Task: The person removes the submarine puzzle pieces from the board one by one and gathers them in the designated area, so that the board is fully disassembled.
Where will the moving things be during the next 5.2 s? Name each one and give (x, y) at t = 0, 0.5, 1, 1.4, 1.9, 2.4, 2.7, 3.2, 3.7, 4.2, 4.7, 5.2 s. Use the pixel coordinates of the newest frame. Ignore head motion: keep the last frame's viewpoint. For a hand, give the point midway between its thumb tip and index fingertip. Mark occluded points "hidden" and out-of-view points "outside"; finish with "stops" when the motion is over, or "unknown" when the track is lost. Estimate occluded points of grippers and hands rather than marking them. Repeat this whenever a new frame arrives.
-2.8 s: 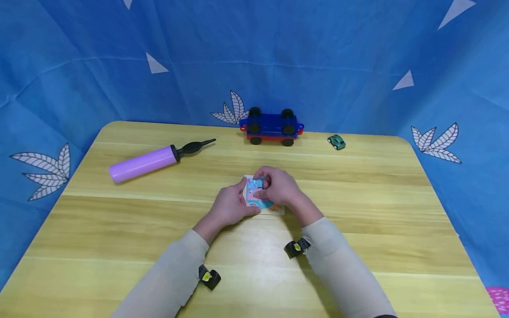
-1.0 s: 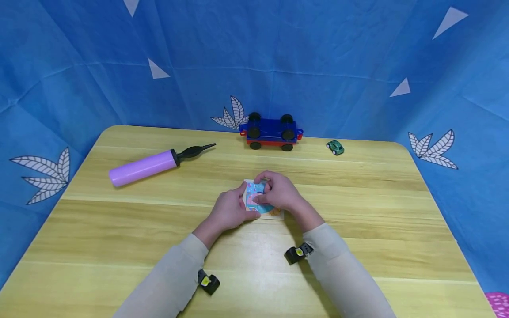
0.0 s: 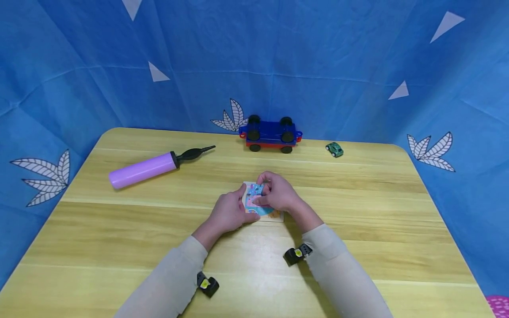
blue corner puzzle piece with pink spots: (254, 189) (252, 188) (252, 189) (252, 189) (253, 190) (255, 190) (262, 191) (281, 193) (294, 190) (298, 187) stops
right hand: (258, 193) (257, 193) (258, 193) (257, 191) (258, 192) (260, 192) (267, 192) (286, 194) (299, 191) (303, 189) stops

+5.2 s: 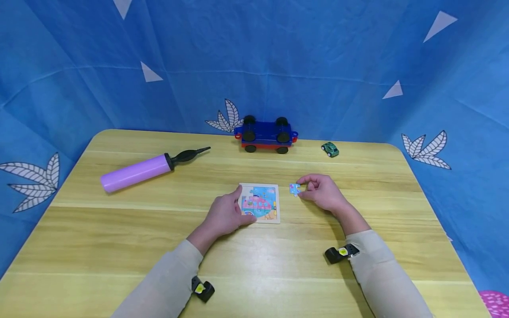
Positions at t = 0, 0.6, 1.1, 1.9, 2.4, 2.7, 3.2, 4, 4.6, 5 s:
right hand: (299, 188) (299, 187) (290, 188) (261, 191) (261, 192) (258, 191) (253, 197) (254, 196) (255, 196) (260, 193)

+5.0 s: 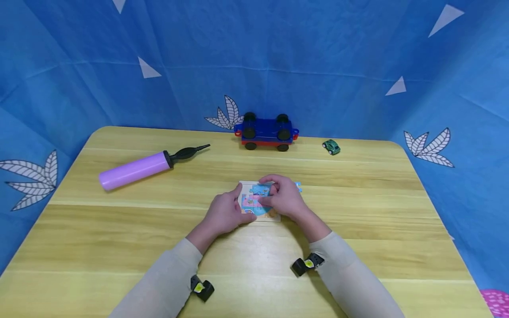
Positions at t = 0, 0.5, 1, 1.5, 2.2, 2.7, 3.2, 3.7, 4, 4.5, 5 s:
light blue edge puzzle piece: (259, 189) (259, 190) (259, 193) (259, 193) (260, 195) (270, 198) (286, 199) (304, 195) (312, 191) (315, 187) (313, 187)
right hand: (260, 191) (263, 193) (263, 193) (262, 194) (264, 196) (275, 200) (291, 201) (308, 197) (316, 194) (318, 189) (317, 189)

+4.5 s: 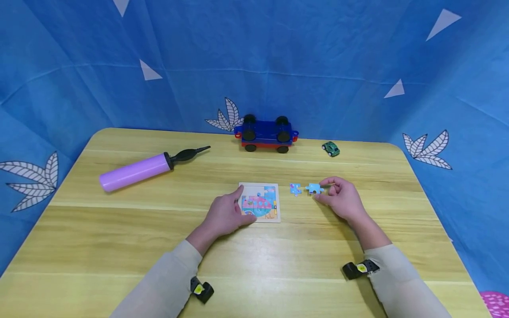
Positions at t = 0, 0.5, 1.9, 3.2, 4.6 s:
right hand: (318, 190) (317, 190) (316, 190) (278, 192) (274, 193)

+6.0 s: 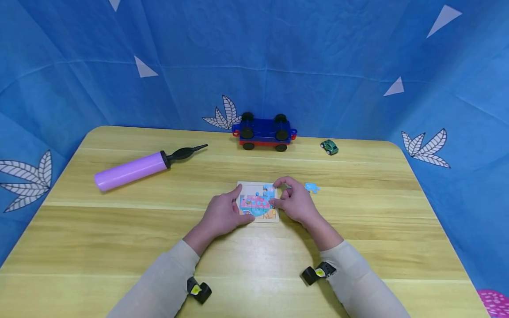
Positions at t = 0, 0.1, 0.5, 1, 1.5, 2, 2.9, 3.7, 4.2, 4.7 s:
light blue corner puzzle piece: (269, 188) (270, 188) (270, 187) (270, 188) (270, 188) (270, 189) (269, 189) (266, 197) (265, 199) (275, 205)
right hand: (274, 193) (274, 193) (274, 192) (273, 190) (273, 189) (274, 190) (273, 191) (270, 198) (270, 200) (280, 206)

